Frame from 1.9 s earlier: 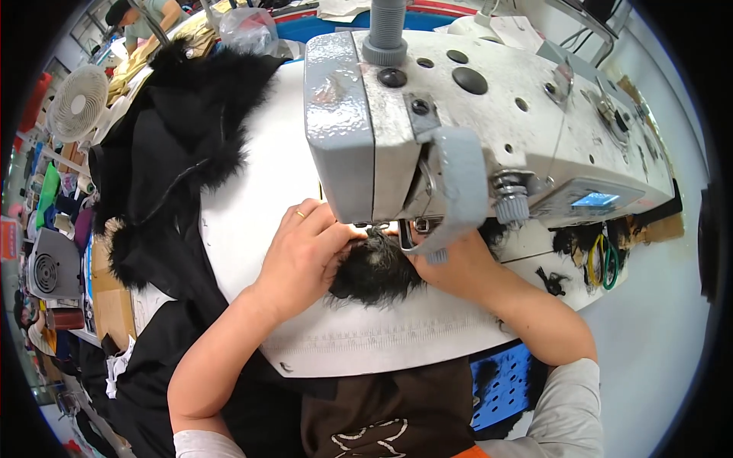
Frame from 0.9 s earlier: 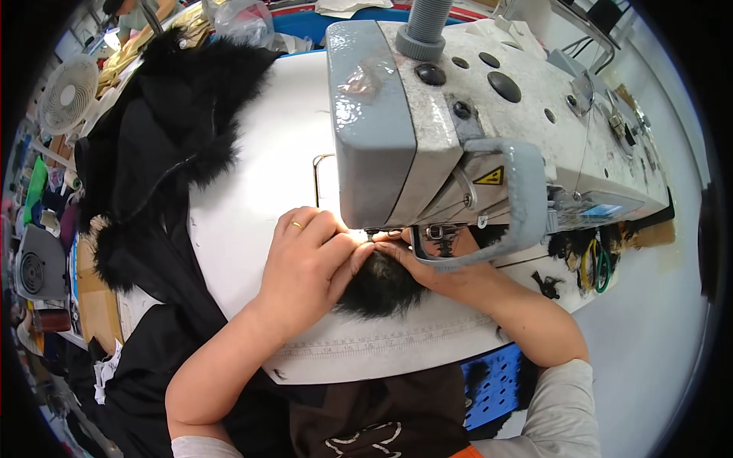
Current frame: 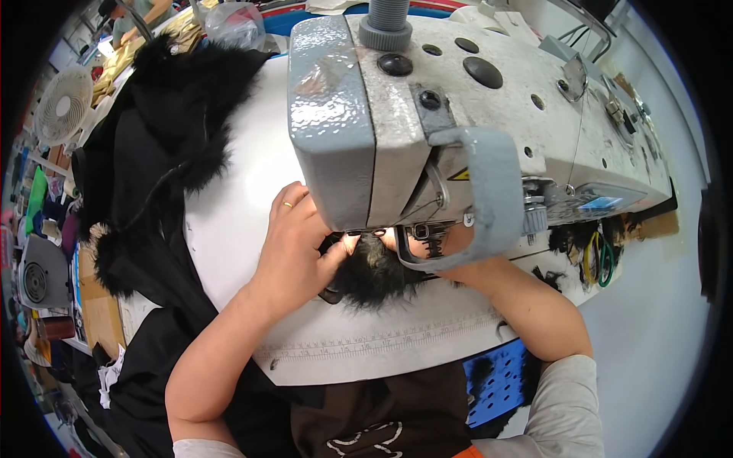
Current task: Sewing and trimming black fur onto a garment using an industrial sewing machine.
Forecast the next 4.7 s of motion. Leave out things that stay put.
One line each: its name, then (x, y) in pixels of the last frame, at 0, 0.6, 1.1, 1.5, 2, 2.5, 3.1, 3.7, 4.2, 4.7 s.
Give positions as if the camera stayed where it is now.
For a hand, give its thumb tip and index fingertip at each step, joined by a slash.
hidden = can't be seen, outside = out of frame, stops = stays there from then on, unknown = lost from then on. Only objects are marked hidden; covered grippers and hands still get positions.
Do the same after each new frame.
black fur strip: (371, 278) (376, 274) (378, 267) (379, 264) (378, 309) (376, 309) (374, 285) (378, 288) (377, 278) (374, 281)
left hand: (348, 245)/(352, 224) (350, 237)/(350, 224) (344, 232)/(343, 216) (350, 231)/(340, 219) (345, 279)/(353, 263) (342, 276)/(348, 264) (345, 248)/(355, 235) (355, 245)/(351, 236) (350, 239)/(354, 222) (350, 235)/(358, 219)
right hand: (387, 240)/(388, 218) (400, 242)/(401, 217) (415, 233)/(406, 215) (403, 229)/(400, 202) (381, 270)/(380, 257) (380, 270)/(376, 251) (382, 243)/(385, 228) (381, 240)/(383, 217) (414, 219)/(403, 204) (405, 249)/(399, 225)

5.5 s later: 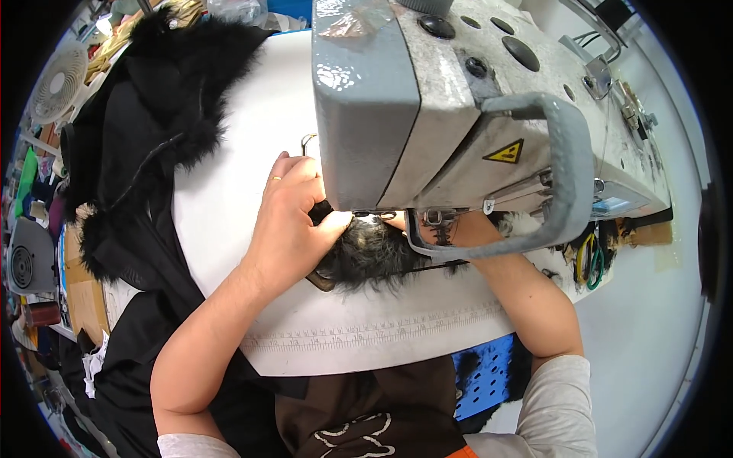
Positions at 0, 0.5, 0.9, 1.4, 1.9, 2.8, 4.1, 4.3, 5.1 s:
black fur strip: (366, 261) (370, 260) (373, 260) (368, 313) (367, 319) (534, 248) stops
black fur strip: hidden hidden hidden hidden hidden (443, 263) (358, 307) (360, 297) (367, 274)
left hand: (338, 215)/(340, 206) (339, 214)/(342, 203) (343, 222)/(333, 213) (343, 278)/(347, 263) (337, 290)/(335, 282) (426, 273)/(424, 261) (316, 268)/(322, 246) (315, 264)/(328, 239) (340, 253)/(349, 240)
right hand: (407, 220)/(401, 203) (410, 222)/(405, 213) (400, 228)/(401, 209) (381, 274)/(377, 252) (387, 286)/(381, 270) (460, 266)/(452, 244) (403, 258)/(394, 236) (404, 246)/(400, 233) (402, 242)/(397, 233)

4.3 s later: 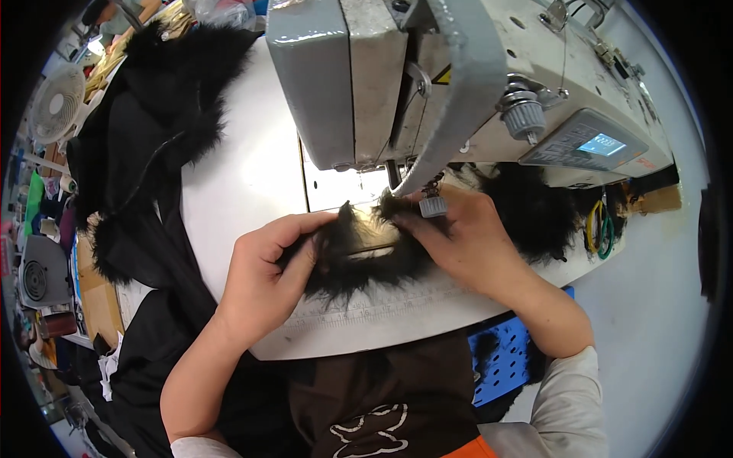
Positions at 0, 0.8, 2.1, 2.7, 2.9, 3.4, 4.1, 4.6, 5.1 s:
black fur strip: (364, 273) (371, 247) (371, 263) (367, 265) (369, 254) (371, 242) (370, 232) stops
left hand: (317, 243)/(329, 218) (342, 232)/(349, 217) (348, 225)/(349, 214) (352, 221)/(348, 211) (346, 211)/(340, 203) (345, 201)/(345, 185) (341, 187)/(331, 181) (343, 185)/(334, 181) (347, 192)/(336, 187)
right hand: (405, 219)/(400, 207) (404, 217)/(399, 210) (390, 215)/(385, 204) (381, 215)/(395, 209) (378, 203)/(382, 185) (405, 207)/(396, 190) (407, 192)/(393, 178) (409, 198)/(391, 192) (398, 197)/(389, 185)

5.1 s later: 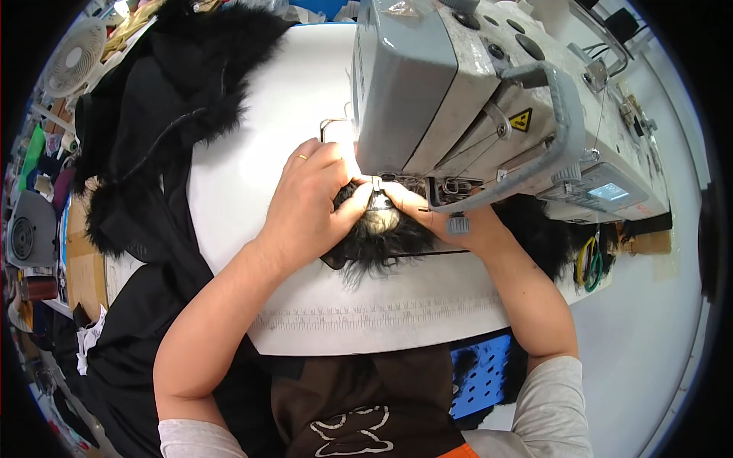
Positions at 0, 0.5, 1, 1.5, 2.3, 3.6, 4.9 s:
black fur strip: (376, 244) (369, 282) (377, 276) (516, 271) (575, 252) (543, 248) (543, 248)
black fur strip: hidden hidden hidden hidden (499, 217) (342, 312) (369, 271)
left hand: (358, 198)/(348, 191) (354, 236)/(353, 226) (354, 235)/(363, 223) (388, 247)/(402, 229) (474, 236)/(477, 214) (272, 252)/(277, 241) (344, 238)/(355, 213)
right hand: (404, 209)/(397, 195) (393, 241)/(392, 219) (401, 244)/(414, 223) (540, 248)/(545, 235) (515, 241)/(528, 219) (407, 245)/(404, 238) (382, 223)/(390, 211)

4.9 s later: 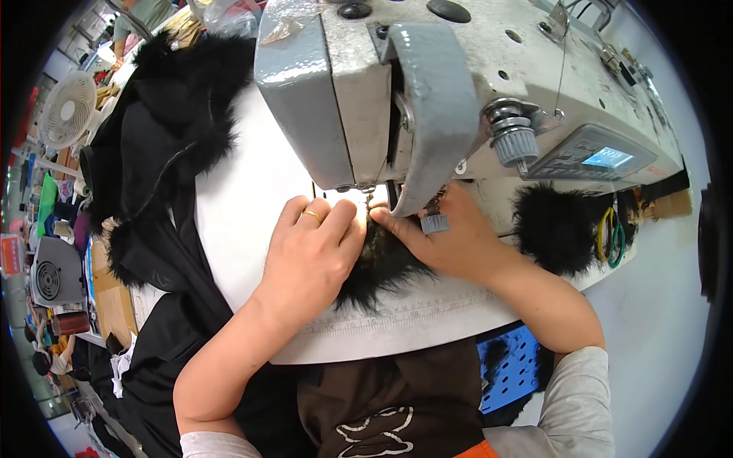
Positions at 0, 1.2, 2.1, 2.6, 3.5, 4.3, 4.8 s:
black fur strip: (376, 275) (371, 281) (374, 282) (373, 267) (372, 258) stops
left hand: (347, 245)/(354, 219) (355, 226)/(352, 218) (357, 225)/(352, 215) (357, 213)/(345, 210) (358, 205)/(355, 194) (356, 196)/(346, 193) (355, 195)/(338, 197)
right hand: (384, 225)/(391, 212) (383, 220)/(383, 210) (384, 220)/(384, 208) (387, 216)/(384, 197) (410, 217)/(409, 189) (408, 215)/(410, 183) (386, 202)/(386, 171)

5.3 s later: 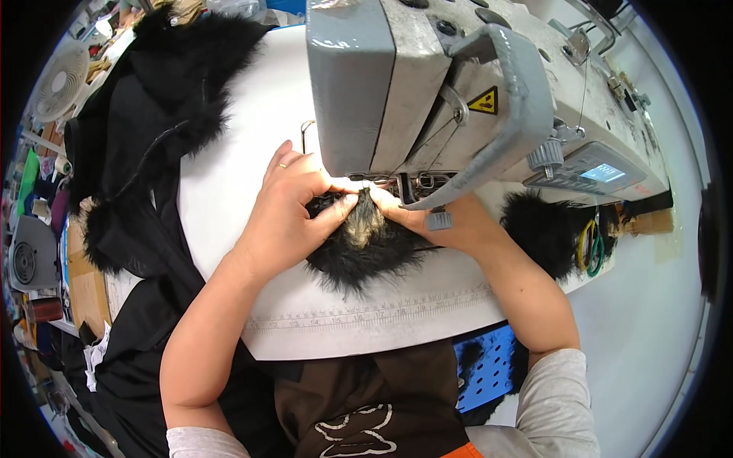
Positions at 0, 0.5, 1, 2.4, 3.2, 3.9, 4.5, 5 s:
black fur strip: (361, 259) (363, 256) (365, 249) (553, 230) (543, 239) stops
black fur strip: hidden hidden hidden (473, 155) (356, 274) (336, 314) (362, 279) (371, 273)
left hand: (348, 202)/(340, 196) (347, 197)/(339, 191) (350, 188)/(335, 184) (443, 170)/(442, 158) (191, 300)/(196, 263) (260, 250)/(274, 228) (333, 229)/(348, 213) (336, 237)/(347, 218)
right hand: (380, 206)/(379, 183) (385, 209)/(380, 185) (402, 199)/(377, 183) (512, 244)/(524, 219) (440, 290)/(429, 270) (409, 258)/(401, 246) (389, 225)/(385, 214) (381, 213)/(379, 201)

